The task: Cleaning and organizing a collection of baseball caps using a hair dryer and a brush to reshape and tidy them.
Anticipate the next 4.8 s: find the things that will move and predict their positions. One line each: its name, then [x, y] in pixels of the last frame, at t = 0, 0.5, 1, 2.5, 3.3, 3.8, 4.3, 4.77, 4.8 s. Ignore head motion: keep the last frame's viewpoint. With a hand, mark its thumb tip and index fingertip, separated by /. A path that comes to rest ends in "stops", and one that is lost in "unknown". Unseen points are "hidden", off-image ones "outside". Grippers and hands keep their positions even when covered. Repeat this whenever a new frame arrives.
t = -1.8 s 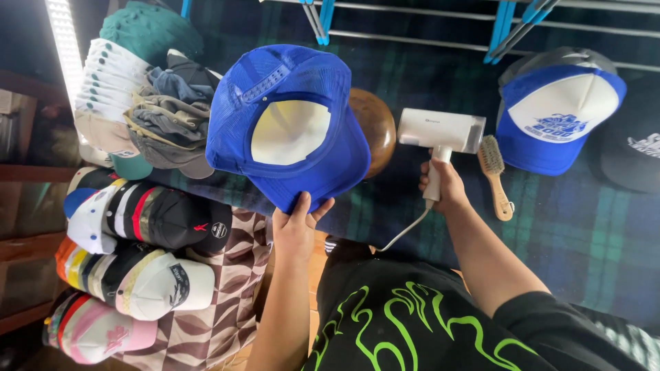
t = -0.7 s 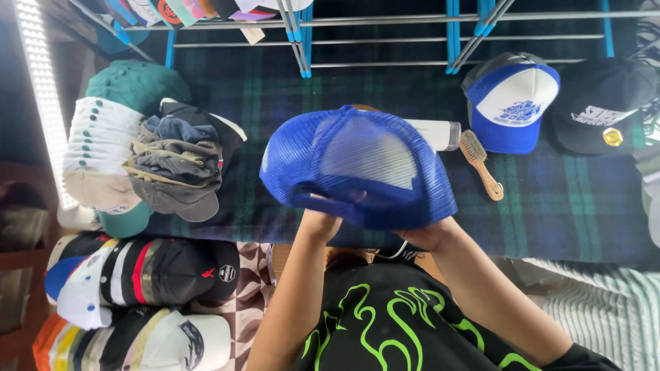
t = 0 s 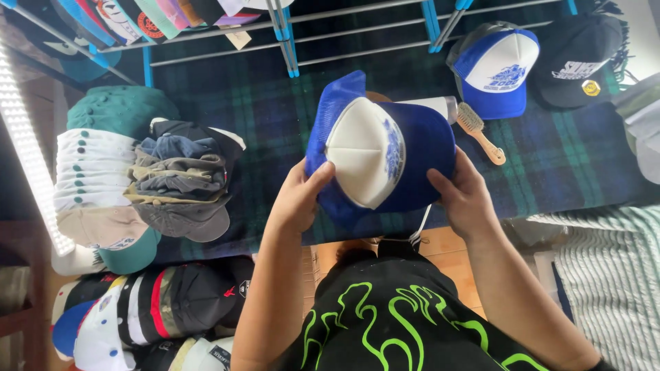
blue and white trucker cap: [377, 150] [413, 160] [500, 156] [597, 140] outside outside [658, 108] [500, 64] [497, 66]
stack of blue-white and grey caps: [493, 69] [493, 69] [493, 69] [482, 81] [484, 103] [545, 173] [570, 166] stops
wooden brush: [480, 132] [480, 132] [480, 132] [480, 132] [480, 132] [480, 132] [480, 132] [464, 143] [464, 142]
left hand: [330, 164]/[332, 151] [376, 155]/[375, 154] [472, 124]/[474, 135] [532, 52]/[518, 34] [552, 74]/[544, 64] [625, 131]/[599, 118] [544, 131]/[530, 124] [496, 183]/[497, 167] [496, 184]/[498, 167]
right hand: [431, 174]/[440, 142] [463, 193]/[468, 170] [531, 179]/[533, 154] [611, 166]/[615, 154] outside outside [650, 151]/[653, 135] [513, 103]/[518, 97] [510, 102]/[515, 97]

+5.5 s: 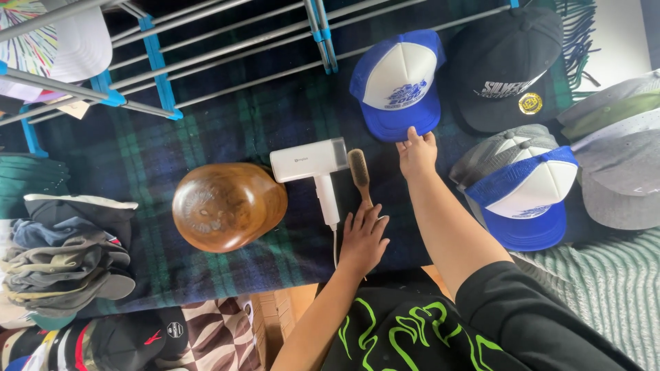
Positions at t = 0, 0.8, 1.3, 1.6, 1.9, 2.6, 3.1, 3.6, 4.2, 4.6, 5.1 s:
left hand: [388, 240]/[387, 217] [287, 260]/[288, 251] [239, 257]/[220, 251] [242, 256]/[214, 234] [245, 257]/[217, 232] [243, 262]/[219, 235] [183, 245]/[164, 231] [189, 210]/[186, 191] [182, 188]/[172, 173] [157, 208]/[141, 198] [198, 230]/[179, 214]
right hand: [414, 128]/[424, 126] [378, 219]/[377, 207] [276, 244]/[274, 222] [273, 239]/[286, 211] [275, 241]/[288, 210] [280, 241]/[290, 213] [383, 226]/[399, 203] [366, 187]/[359, 169] [363, 159]/[371, 137] [320, 192]/[316, 174] [282, 245]/[294, 218]

